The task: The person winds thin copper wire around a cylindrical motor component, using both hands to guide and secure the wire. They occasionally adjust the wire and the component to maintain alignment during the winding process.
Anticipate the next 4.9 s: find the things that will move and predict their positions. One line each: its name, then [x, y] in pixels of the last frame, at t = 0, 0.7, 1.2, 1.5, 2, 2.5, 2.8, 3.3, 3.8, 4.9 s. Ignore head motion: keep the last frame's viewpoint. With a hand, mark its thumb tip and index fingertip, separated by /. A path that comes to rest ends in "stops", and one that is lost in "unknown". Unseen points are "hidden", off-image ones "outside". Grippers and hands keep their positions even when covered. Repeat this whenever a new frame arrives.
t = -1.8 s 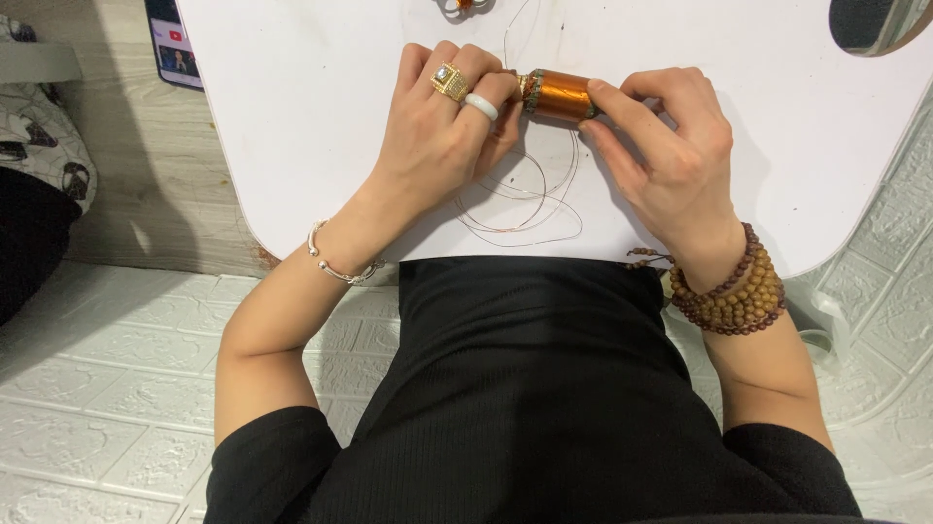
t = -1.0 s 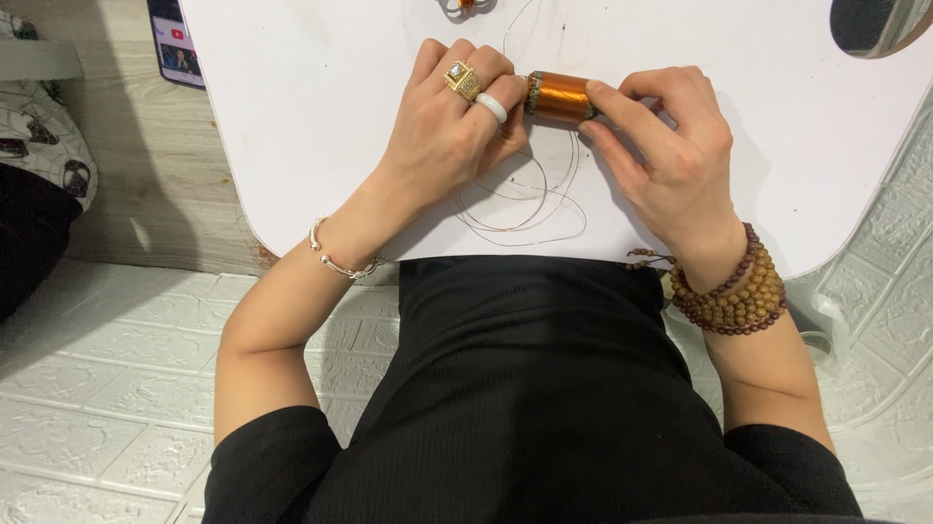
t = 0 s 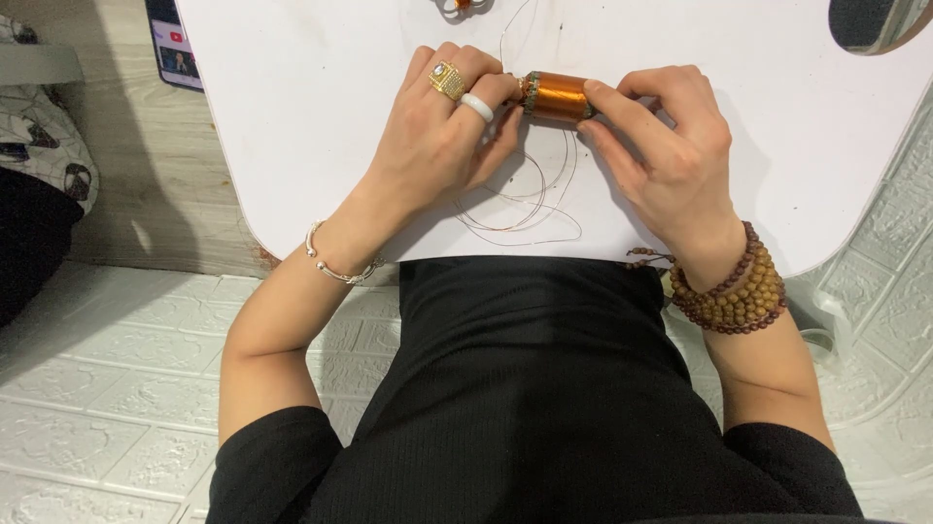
copper-wound motor armature: [557, 96] [556, 96] [557, 95] [557, 96] [557, 97] [558, 97] [557, 96] [561, 97] [575, 157] [630, 272]
thin copper wire: [520, 191] [520, 191] [521, 191] [522, 190] [522, 191] [521, 191] [520, 191] [519, 190] [512, 187] [628, 209]
left hand: [517, 98]/[508, 90] [507, 89]/[508, 90] [503, 92]/[509, 93] [503, 92]/[509, 90] [508, 91]/[511, 92] [509, 89]/[512, 90] [509, 92]/[512, 93] [512, 87]/[513, 81] [530, 131]/[531, 125] [569, 215]/[577, 208]
right hand: [587, 112]/[595, 86] [585, 111]/[594, 86] [585, 111]/[594, 85] [587, 110]/[594, 85] [587, 112]/[594, 86] [586, 111]/[594, 85] [585, 112]/[593, 86] [602, 114]/[605, 91] [581, 217]/[613, 196] [614, 384]/[671, 367]

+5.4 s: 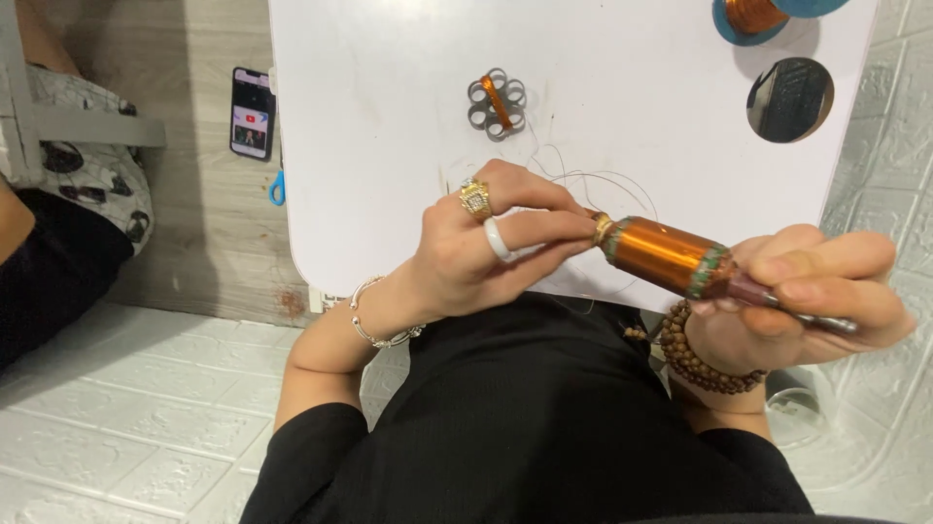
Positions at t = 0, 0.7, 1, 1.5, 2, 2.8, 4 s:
copper-wound motor armature: [663, 256] [655, 267] [659, 264] [659, 266] [600, 167] [596, 140] [597, 129]
thin copper wire: [598, 208] [584, 212] [589, 210] [587, 202] [550, 188] [555, 181] [538, 151]
left hand: [591, 238]/[588, 223] [581, 232]/[585, 235] [588, 244]/[585, 226] [588, 247]/[590, 229] [545, 165]/[545, 151] [556, 141]/[559, 136] [543, 196]/[552, 191]
right hand: [750, 305]/[788, 292] [749, 311]/[784, 306] [742, 309]/[786, 307] [760, 308]/[790, 307] [675, 181]/[683, 172] [635, 152]/[633, 143] [582, 179]/[585, 192]

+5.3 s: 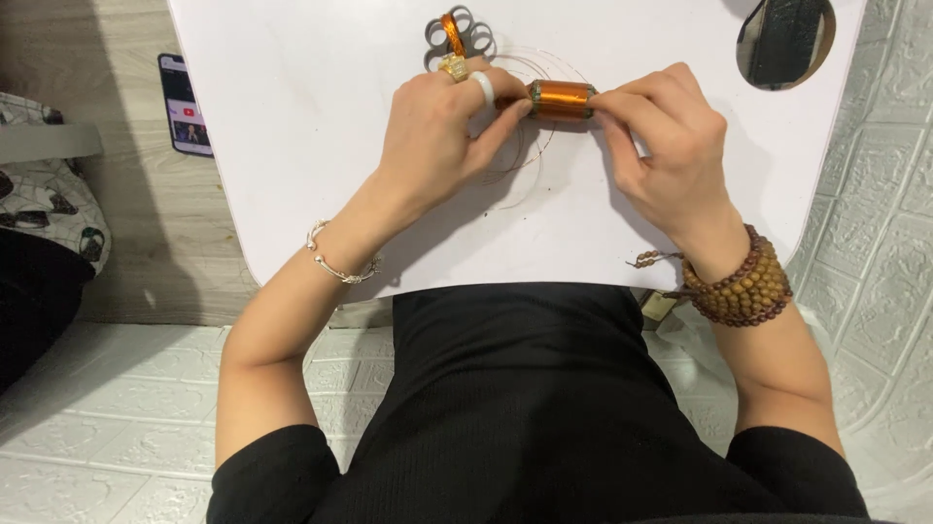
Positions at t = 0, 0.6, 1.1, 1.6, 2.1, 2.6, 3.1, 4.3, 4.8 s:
copper-wound motor armature: [563, 100] [561, 97] [558, 101] [557, 103] [552, 119] stops
thin copper wire: [520, 143] [509, 138] [507, 142] [502, 146] [494, 113] [489, 103] [491, 105] [484, 105] [483, 120]
left hand: [523, 99]/[520, 97] [511, 94]/[511, 94] [503, 122]/[503, 119] [504, 126]/[501, 124] [499, 132]/[500, 126] [491, 124]/[496, 121] [495, 127]/[495, 125] [497, 129]/[499, 123] [500, 136]/[502, 130]
right hand: [604, 104]/[597, 102] [630, 100]/[604, 92] [623, 115]/[601, 112] [621, 116]/[603, 112] [622, 122]/[599, 117] [622, 111]/[600, 108] [620, 114]/[601, 106] [547, 136]/[554, 108] [529, 133]/[536, 131]

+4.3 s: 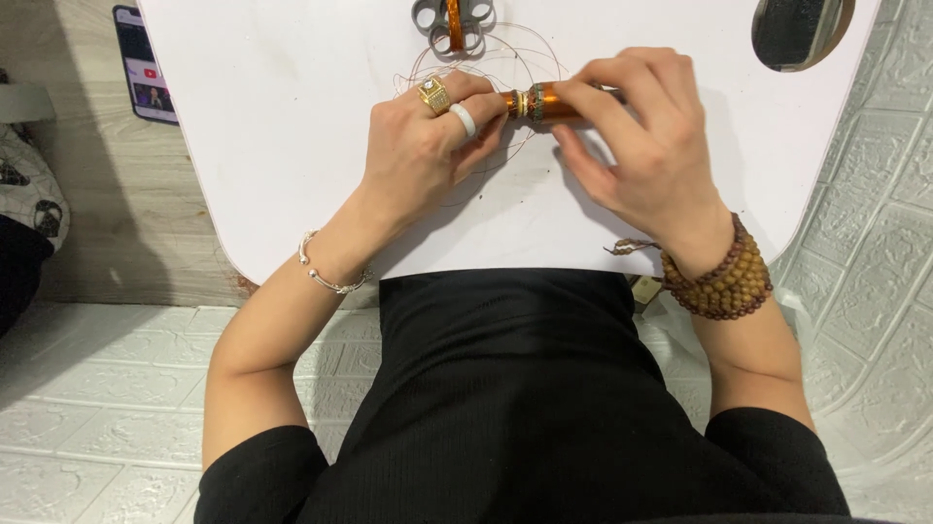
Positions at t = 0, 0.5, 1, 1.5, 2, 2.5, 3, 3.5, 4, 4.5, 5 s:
copper-wound motor armature: [566, 102] [561, 96] [573, 84] stops
thin copper wire: [488, 80] [488, 96] [474, 99] [477, 96] [485, 102] [500, 114] [482, 118] [485, 113] [507, 123] [490, 114] [492, 116]
left hand: [502, 107]/[505, 101] [506, 115]/[509, 109] [503, 131]/[504, 128] [498, 129]/[499, 131] [503, 124]/[498, 123] [516, 153]/[518, 151] [492, 176]/[492, 180] [486, 173]/[486, 172] [539, 188]/[515, 90] [595, 211]/[604, 195] [579, 237]/[611, 205]
right hand: [556, 117]/[567, 86] [537, 113]/[546, 111] [589, 123]/[596, 118] [660, 113]/[666, 109] [745, 96]/[738, 83] [533, 173]/[549, 118] [593, 161]/[588, 172] [649, 149]/[644, 153] [633, 169]/[633, 167] [629, 202]/[640, 193] [625, 212]/[632, 195]

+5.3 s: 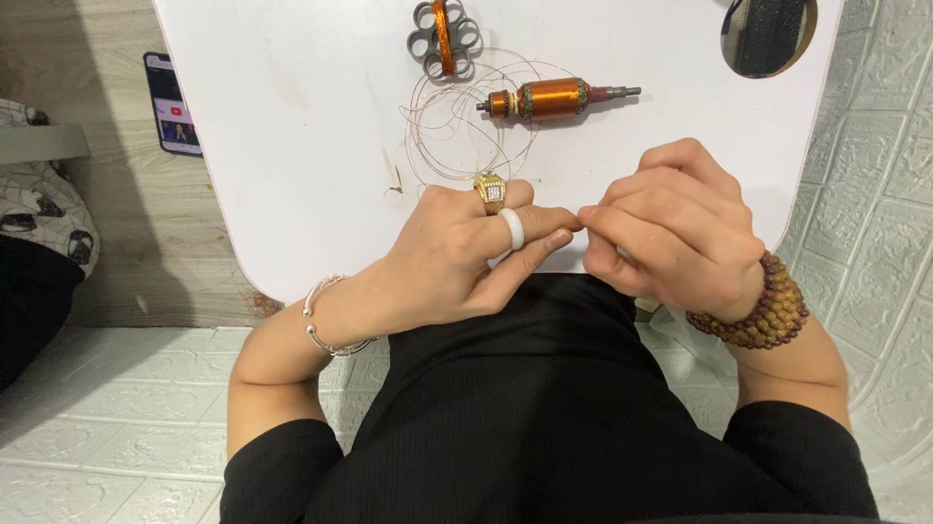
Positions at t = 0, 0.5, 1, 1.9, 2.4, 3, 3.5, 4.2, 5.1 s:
left hand: [557, 235]/[575, 216] [529, 244]/[548, 249] [522, 239]/[539, 224] [527, 249]/[546, 235] [525, 248]/[542, 238] [538, 251]/[552, 242] [483, 196]/[488, 188] [522, 218]/[532, 203] [558, 258]/[555, 185]
right hand: [590, 214]/[588, 215] [586, 234]/[593, 215] [557, 226]/[559, 226] [596, 218]/[610, 197] [577, 219]/[571, 234] [573, 237]/[575, 236] [685, 172]/[677, 179] [547, 220]/[559, 203] [570, 203]/[578, 207]

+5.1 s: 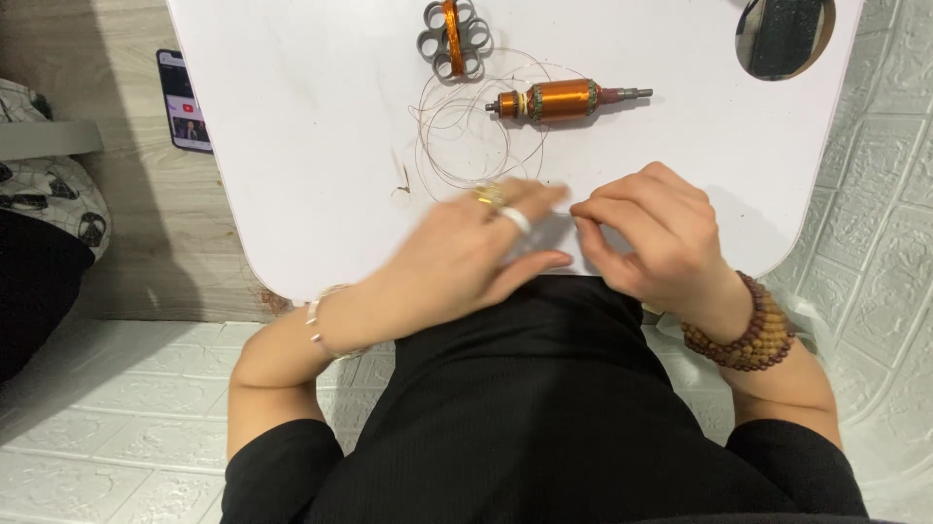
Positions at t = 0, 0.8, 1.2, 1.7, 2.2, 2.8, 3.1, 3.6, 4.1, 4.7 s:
thin copper wire: [480, 128] [493, 137] [491, 155] [493, 157] [495, 158] [496, 162] [501, 161] [502, 163] [506, 160] [510, 161]
left hand: [565, 264]/[564, 189] [514, 75]/[514, 79] [499, 109]/[506, 100] [505, 118]/[514, 109] [511, 115]/[513, 107] [527, 116]/[530, 105] [514, 116]/[513, 107] [512, 111]/[526, 103] [515, 103]/[510, 104] [514, 99]/[524, 106]
right hand: [578, 207]/[586, 212] [572, 117]/[601, 46] [570, 123]/[581, 85] [570, 121]/[582, 86] stops

